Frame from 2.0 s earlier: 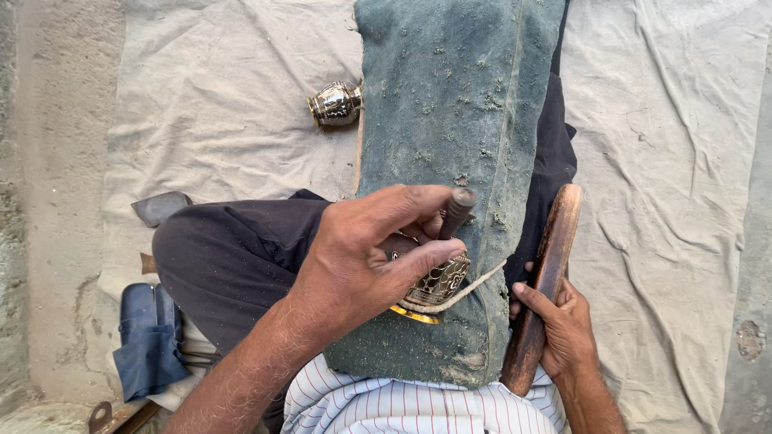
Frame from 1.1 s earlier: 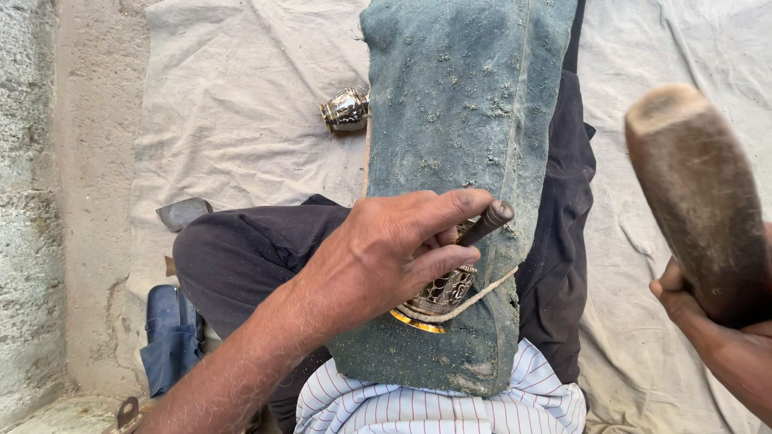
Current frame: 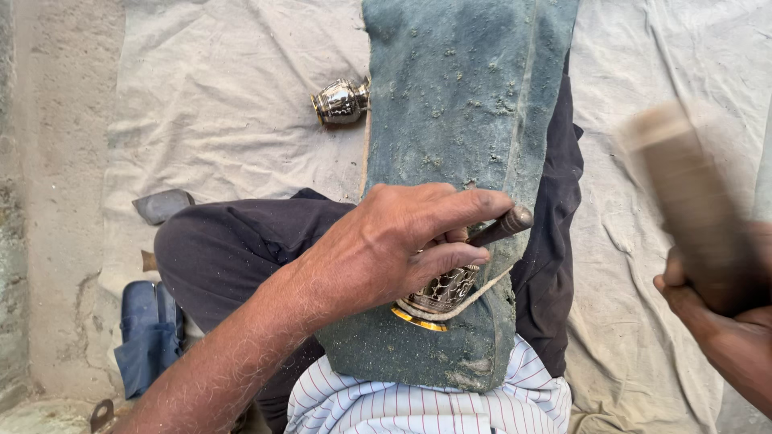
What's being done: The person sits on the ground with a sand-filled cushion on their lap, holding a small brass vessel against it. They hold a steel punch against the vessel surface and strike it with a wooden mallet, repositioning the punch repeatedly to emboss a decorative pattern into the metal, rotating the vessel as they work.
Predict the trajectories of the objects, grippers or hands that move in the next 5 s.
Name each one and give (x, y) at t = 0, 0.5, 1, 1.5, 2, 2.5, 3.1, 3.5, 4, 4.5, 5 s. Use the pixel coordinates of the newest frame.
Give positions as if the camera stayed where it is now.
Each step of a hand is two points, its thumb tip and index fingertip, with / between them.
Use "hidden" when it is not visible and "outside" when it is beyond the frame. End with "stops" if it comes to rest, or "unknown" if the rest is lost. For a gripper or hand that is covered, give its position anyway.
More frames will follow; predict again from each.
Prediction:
dark steel punch: (499, 230) (488, 223) (500, 229) (505, 231) (497, 208) (505, 223) (503, 224) (500, 224) (501, 220) (497, 234) (488, 219)
wooden mallet stick: (695, 217) (755, 254) outside outside outside outside outside outside outside outside (677, 204)
left hand: (483, 263)/(508, 200) (477, 260)/(499, 205) (486, 264)/(506, 205) (485, 268)/(513, 209) (486, 252)/(501, 186) (488, 262)/(514, 204) (490, 264)/(514, 202) (488, 264)/(514, 197) (489, 259)/(516, 197) (490, 271)/(498, 215) (483, 254)/(489, 197)
right hand: (672, 287)/(676, 241) (683, 291)/(693, 273) (719, 267)/(746, 227) (708, 287)/(716, 265) (717, 266)/(746, 222) (696, 278)/(694, 264) (730, 270)/(736, 244) (722, 264)/(742, 215) (704, 262)/(717, 229) (690, 267)/(724, 219) (725, 282)/(720, 258)

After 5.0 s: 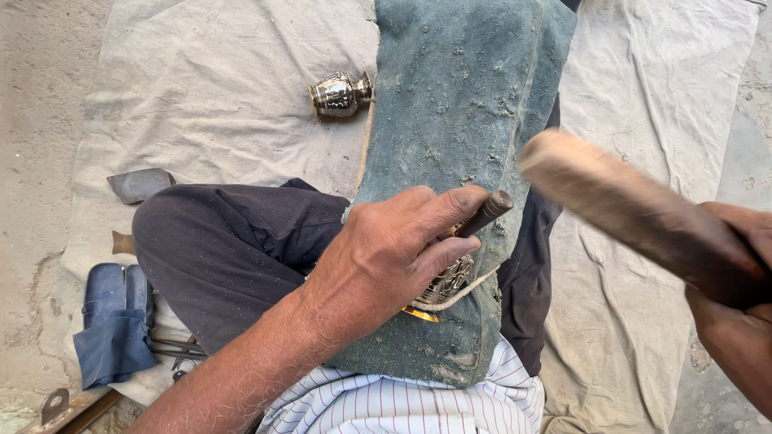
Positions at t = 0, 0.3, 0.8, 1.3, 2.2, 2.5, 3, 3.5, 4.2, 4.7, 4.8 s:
dark steel punch: (482, 217) (474, 220) (481, 223) (492, 229) (504, 233) (506, 238) (511, 244) (511, 220) (511, 223) (494, 231) (491, 235)
wooden mallet stick: (645, 221) (589, 230) (616, 218) (633, 211) (732, 279) (762, 289) (675, 285) (714, 315) (753, 340) (654, 269) (638, 274)
engraved brass vessel: (440, 272) (434, 274) (437, 273) (441, 279) (452, 283) (456, 285) (460, 288) (453, 283) (438, 277) stops
left hand: (475, 251)/(485, 196) (467, 248)/(473, 200) (467, 256)/(484, 201) (478, 265)/(497, 207) (482, 265)/(509, 207) (488, 268)/(515, 212) (489, 271)/(526, 219) (493, 257)/(513, 204) (492, 256)/(513, 207) (477, 265)/(498, 214) (475, 272)/(496, 216)
right hand: (684, 295)/(680, 273) (648, 263)/(632, 240) (658, 277)/(658, 270) (654, 287)/(656, 266) (662, 279)/(698, 235) (688, 313)/(706, 291) (699, 315)/(734, 279) (698, 289)/(739, 240) (670, 321)/(713, 349) (588, 325)/(621, 284) (572, 329)/(607, 284)

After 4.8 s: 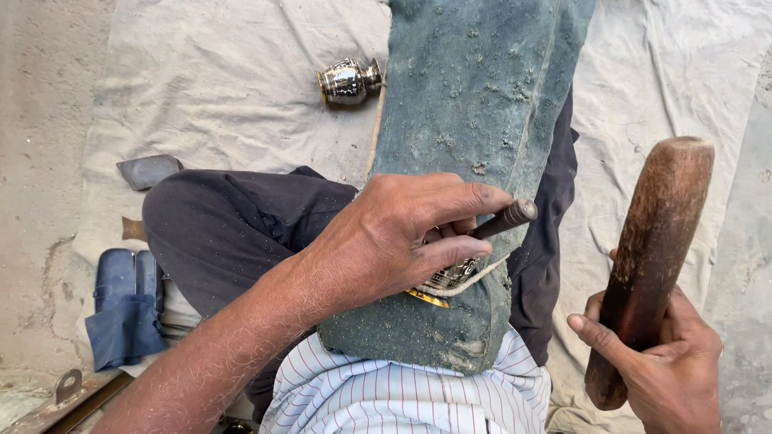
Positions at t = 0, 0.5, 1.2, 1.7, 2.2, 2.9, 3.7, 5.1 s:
dark steel punch: (502, 222) (507, 228) (500, 213) (509, 225) (509, 225) (506, 242) (277, 209) (442, 254)
wooden mallet stick: (649, 265) (658, 265) (753, 291) outside (684, 250) (755, 285) (539, 283) (527, 287)
engraved brass vessel: (445, 262) (449, 258) (450, 258) (450, 259) (448, 258) (447, 255) (422, 237) (403, 240)
left hand: (485, 260)/(508, 203) (486, 256)/(511, 209) (489, 253)/(505, 190) (488, 256)/(511, 205) (489, 256)/(520, 201) (485, 268)/(517, 220) (286, 228)/(274, 194) (442, 276)/(446, 244)
right hand: (580, 321)/(616, 275) (672, 316)/(704, 273) (677, 282)/(754, 231) (685, 291)/(713, 318) (660, 309)/(676, 301) (659, 311)/(696, 279) (509, 292)/(526, 269) (508, 307)/(528, 270)

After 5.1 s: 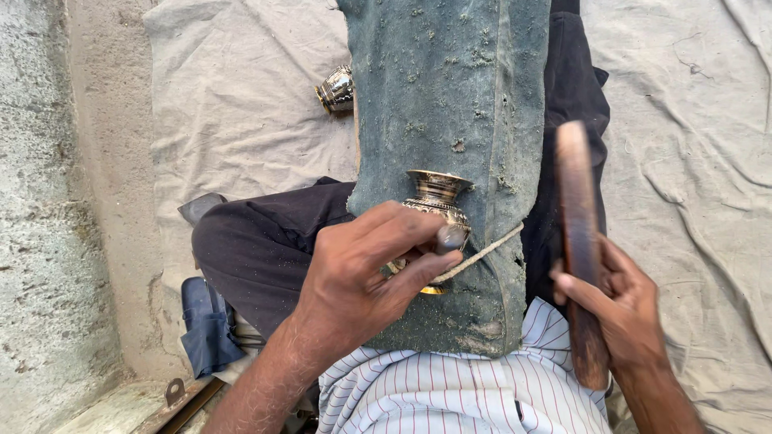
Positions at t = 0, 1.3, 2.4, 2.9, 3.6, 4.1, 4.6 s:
dark steel punch: (445, 240) hidden hidden (429, 222) (448, 222) (444, 238) (415, 208)
wooden mallet stick: (580, 256) (505, 242) (534, 234) (550, 184) (570, 166) (531, 224) (724, 154)
engraved brass vessel: (432, 229) (403, 220) (409, 239) (413, 224) (421, 222) (421, 233) (420, 225)
left hand: (450, 262)/(446, 229) (422, 237)/(402, 208) (435, 240)/(413, 191) (438, 240)/(430, 193) (446, 242)/(447, 193) (457, 246)/(455, 216) (442, 224)/(420, 186)
right hand: (560, 281)/(581, 237) (604, 304)/(604, 227) (614, 294)/(622, 247) (608, 293)/(615, 237) (613, 282)/(629, 238) (600, 285)/(619, 254) (636, 254)/(657, 229)

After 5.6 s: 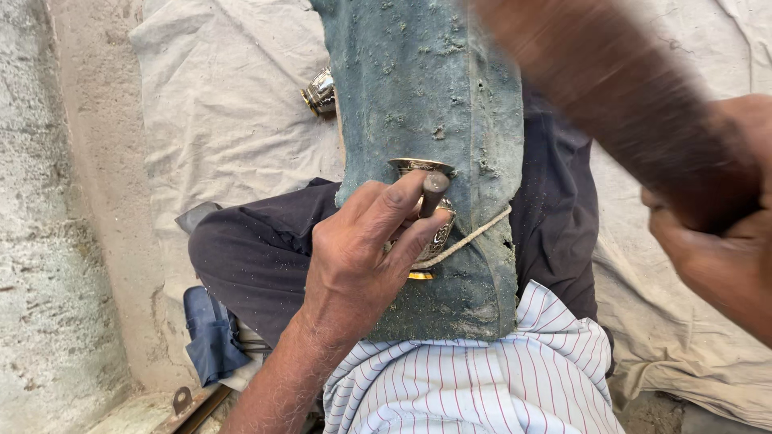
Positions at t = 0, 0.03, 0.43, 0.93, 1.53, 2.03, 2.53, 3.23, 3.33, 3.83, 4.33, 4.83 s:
dark steel punch: (431, 197) (433, 195) (441, 197) (449, 198) (452, 198) (444, 167) (454, 181) (466, 181) (473, 180) (478, 190) (483, 196) (490, 203)
wooden mallet stick: (627, 96) (600, 109) (708, 100) (628, 158) (741, 125) (646, 129) (576, 181) (596, 165) (684, 132) (597, 205) (642, 196) (717, 226)
left hand: (443, 219)/(431, 168) (442, 219)/(431, 170) (447, 223)/(441, 170) (449, 225)/(451, 169) (451, 223)/(455, 173) (454, 198)/(440, 143) (448, 207)/(451, 153) (456, 211)/(465, 161) (459, 212)/(468, 163) (458, 222)/(473, 167) (460, 226)/(485, 172) (465, 230)/(500, 176)
right hand: (652, 206)/(638, 151) (649, 203)/(636, 149) (678, 211)/(669, 167) (675, 211)/(670, 177) (689, 229)/(679, 188) (684, 218)/(682, 180) (664, 230)/(664, 173) (650, 235)/(663, 186) (656, 239)/(665, 193) (636, 255)/(647, 212) (622, 262)/(629, 233) (630, 258)/(647, 235)

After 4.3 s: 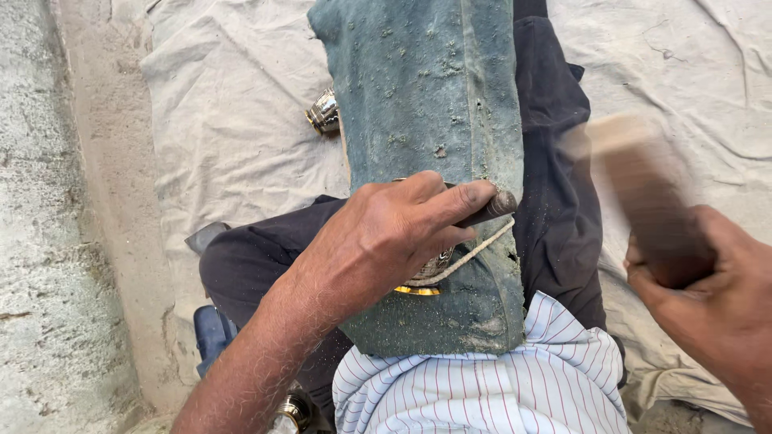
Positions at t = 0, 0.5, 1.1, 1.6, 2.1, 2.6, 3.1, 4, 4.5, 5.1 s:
dark steel punch: (487, 210) (495, 217) (499, 224) (496, 191) (505, 204) (509, 209) (520, 213) (521, 230) (522, 238) (515, 230)
wooden mallet stick: (645, 203) (723, 231) (726, 236) (640, 216) (599, 227) (671, 215) (682, 230) (620, 268) (705, 297) (655, 285)
left hand: (465, 239)/(488, 187) (472, 244)/(504, 191) (469, 248)/(509, 197) (485, 225)/(491, 181) (475, 231)/(499, 184) (489, 233)/(513, 190) (494, 244)/(532, 199) (485, 230)/(545, 206) (489, 264)/(541, 220) (491, 253)/(549, 209)
right hand: (630, 270)/(635, 240) (637, 265)/(653, 241) (632, 254)/(658, 241) (600, 293)/(613, 262) (618, 280)/(636, 257) (611, 273)/(630, 250) (604, 283)/(621, 253) (611, 302)/(636, 291) (608, 305)/(639, 293) (602, 317)/(626, 295)

